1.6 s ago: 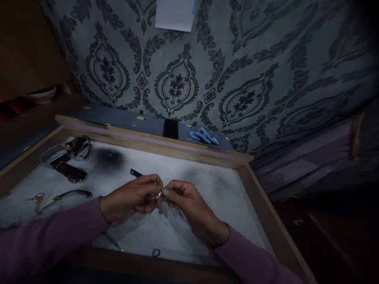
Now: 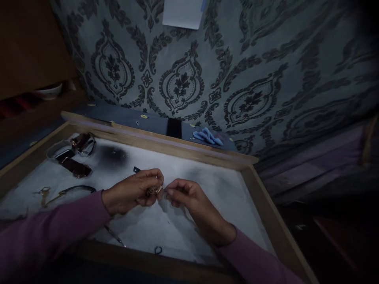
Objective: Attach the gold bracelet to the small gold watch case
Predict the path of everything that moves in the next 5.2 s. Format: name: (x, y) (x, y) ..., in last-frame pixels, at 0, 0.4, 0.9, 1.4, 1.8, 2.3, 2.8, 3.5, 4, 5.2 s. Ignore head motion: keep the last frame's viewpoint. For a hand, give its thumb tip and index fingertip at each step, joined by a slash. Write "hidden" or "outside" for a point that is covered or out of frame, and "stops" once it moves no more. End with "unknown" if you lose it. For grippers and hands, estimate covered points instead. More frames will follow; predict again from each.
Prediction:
small gold watch case: (154, 191) (146, 173) (147, 177) (147, 177) (154, 183) (154, 186) (156, 188) (156, 187) (156, 189) (159, 197)
thin silver spring bar tool: (115, 236) (115, 236) (137, 228) (161, 220) (177, 196) (178, 196) (180, 192) (181, 209) (182, 195) (180, 198)
left hand: (165, 184)/(162, 184) (154, 165)/(152, 165) (154, 169)/(151, 169) (158, 170)/(153, 170) (163, 176)/(159, 177) (166, 179)/(161, 181) (165, 182)/(163, 182) (164, 182)/(161, 182) (166, 184)/(163, 184) (172, 190)/(166, 191)
right hand: (164, 189)/(166, 193) (127, 238)/(125, 238) (121, 229)/(116, 238) (157, 227)/(163, 221) (175, 194)/(168, 186) (176, 194)/(168, 184) (179, 186)/(177, 176) (185, 206)/(186, 213) (179, 196)/(180, 201) (177, 198)/(174, 202)

